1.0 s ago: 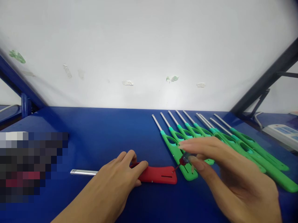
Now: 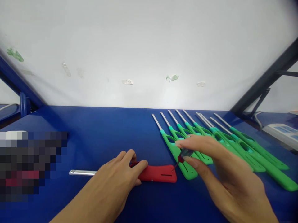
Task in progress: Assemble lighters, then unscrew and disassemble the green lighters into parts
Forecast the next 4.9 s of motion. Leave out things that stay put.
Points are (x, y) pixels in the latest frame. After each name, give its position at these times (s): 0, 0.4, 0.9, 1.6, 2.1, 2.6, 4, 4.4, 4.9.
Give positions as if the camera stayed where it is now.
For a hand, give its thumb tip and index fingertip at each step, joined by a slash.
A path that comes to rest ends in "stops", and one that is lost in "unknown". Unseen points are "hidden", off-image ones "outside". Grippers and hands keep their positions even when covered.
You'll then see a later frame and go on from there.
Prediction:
small screwdriver: (183, 155) (181, 158) (184, 159) (182, 155) (184, 158) (207, 155) (198, 160) (199, 171) (196, 172)
tiny screw: hidden hidden hidden hidden hidden hidden (175, 162) (169, 171) (164, 172)
left hand: (132, 174)/(143, 169) (132, 174)/(143, 170) (132, 174)/(143, 169) (132, 172)/(144, 168) (132, 173)/(143, 169) (132, 174)/(144, 170) (132, 174)/(143, 170) (162, 175)/(171, 177) (158, 167)/(164, 181)
right hand: (188, 157)/(177, 147) (186, 159)/(179, 152) (184, 161)/(179, 153) (184, 159)/(176, 147) (180, 162)/(177, 150) (187, 158)/(179, 145) (176, 155)/(177, 161) (171, 162)/(170, 168) (165, 164)/(164, 169)

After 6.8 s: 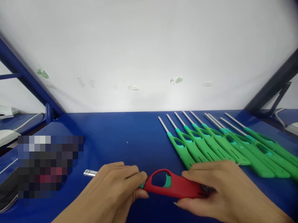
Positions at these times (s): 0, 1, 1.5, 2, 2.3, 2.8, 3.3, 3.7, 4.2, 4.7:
small screwdriver: (208, 190) (188, 198) (176, 200) (190, 197) (202, 194) (231, 187) (211, 169) (192, 170) (191, 191) (191, 194)
red lighter body shell: (173, 185) (169, 188) (164, 190) (154, 188) (148, 183) (164, 188) stops
red lighter cover shell: hidden hidden hidden hidden hidden (188, 160) (172, 154) (163, 158) (161, 156) (161, 156)
metal lighter nozzle with teal collar and wires: (93, 173) (102, 164) (105, 167) (103, 169) (100, 170) (127, 174) (109, 171) stops
teal lighter trigger: (168, 181) (164, 186) (166, 191) (160, 188) (157, 187) (152, 184) (152, 184) (152, 184) (150, 185) (144, 165)
left hand: (136, 184)/(144, 191) (138, 176)/(148, 176) (140, 181)/(148, 182) (137, 179)/(141, 183) (134, 177)/(138, 182) (132, 176)/(135, 176) (140, 176)/(144, 184) (140, 175)/(141, 184) (137, 173)/(140, 185) (135, 160)/(137, 165)
right hand: (175, 201)/(192, 196) (162, 204)/(161, 184) (158, 200)/(157, 183) (146, 191)/(154, 182) (149, 180)/(151, 179) (182, 168)/(182, 151) (176, 160)/(178, 151) (175, 167)/(176, 159) (173, 185)/(165, 186) (175, 185)/(168, 186)

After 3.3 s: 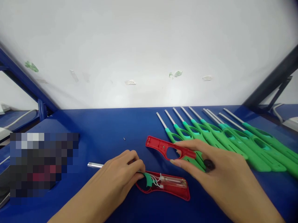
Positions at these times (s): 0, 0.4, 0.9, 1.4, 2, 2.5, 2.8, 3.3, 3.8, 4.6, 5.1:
small screwdriver: (209, 165) (190, 165) (188, 186) (188, 188) (190, 186) (194, 191) (194, 191) (191, 190) (191, 191) (194, 190) (195, 190)
red lighter cover shell: (169, 150) (161, 154) (159, 152) stops
teal lighter trigger: (149, 180) (149, 180) (147, 181) (141, 162) hidden hidden hidden hidden hidden hidden hidden
left hand: (137, 172)/(142, 180) (137, 171)/(138, 180) (134, 170)/(137, 181) (132, 156)/(134, 161) (150, 171)/(153, 179) (149, 175)/(153, 181) (147, 175)/(152, 182) (146, 176)/(150, 185) (147, 177)/(150, 185) stops
right hand: (173, 156)/(176, 147) (173, 162)/(173, 155) (171, 180)/(162, 182) (172, 180)/(165, 181) (171, 175)/(166, 177) (173, 179)/(170, 182) (175, 180)/(172, 182) (181, 179)/(176, 186) (185, 180)/(176, 183) stops

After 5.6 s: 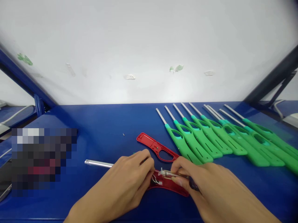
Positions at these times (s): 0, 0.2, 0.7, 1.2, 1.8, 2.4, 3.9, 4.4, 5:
small screwdriver: (194, 185) (194, 185) (194, 185) (196, 188) (200, 190) (202, 192) (202, 178) (197, 174) (208, 179)
clear lighter fuel tank: (172, 174) (172, 174) (172, 174) (173, 175) (174, 176) (174, 177) (167, 165) (161, 162) (126, 138)
left hand: (148, 170)/(149, 178) (148, 171)/(149, 179) (147, 170)/(149, 179) (148, 170)/(150, 178) (149, 172)/(151, 181) (151, 172)/(151, 181) (136, 158)/(145, 163) (141, 162)/(148, 148) (123, 144)/(121, 143)
right hand: (186, 175)/(175, 176) (187, 176)/(175, 177) (187, 177)/(175, 177) (186, 176)/(177, 178) (187, 176)/(181, 181) (187, 175)/(182, 182) (176, 164)/(166, 165) (170, 164)/(161, 165) (178, 165)/(170, 162)

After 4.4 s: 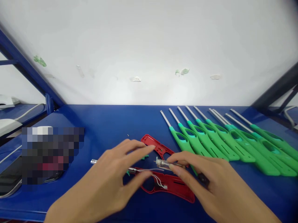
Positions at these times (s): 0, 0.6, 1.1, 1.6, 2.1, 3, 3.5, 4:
small screwdriver: (203, 179) (214, 184) (204, 195) (207, 198) (206, 198) hidden hidden (215, 185)
red lighter body shell: (166, 185) (166, 185) (165, 184) (166, 184) (166, 184) hidden hidden (176, 167)
metal lighter nozzle with teal collar and wires: (128, 170) (128, 170) (128, 172) (127, 173) (121, 166) (111, 109) (117, 109) (112, 108)
clear lighter fuel tank: (166, 164) (131, 139) (133, 144) stops
left hand: (146, 163)/(153, 150) (128, 144)/(125, 143) (130, 175)/(138, 173) (126, 170)/(133, 181) (139, 168)/(141, 174) (126, 111)/(123, 112) (127, 113)/(127, 108) (142, 122)/(144, 121)
right hand: (175, 166)/(166, 168) (183, 168)/(175, 165) (189, 190)/(176, 176) (191, 191)/(181, 184) (191, 192)/(181, 184) unknown

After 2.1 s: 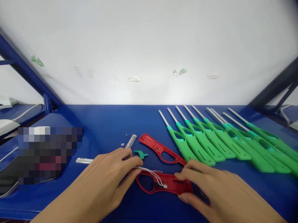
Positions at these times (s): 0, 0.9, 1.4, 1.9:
small screwdriver: (203, 196) hidden hidden (212, 183)
red lighter body shell: (164, 183) hidden hidden (174, 165)
metal lighter nozzle with teal collar and wires: (119, 165) (108, 109) (116, 109) (110, 107)
left hand: (137, 167)/(139, 173) (124, 111)/(122, 111) (125, 112)/(125, 108) (140, 121)/(142, 120)

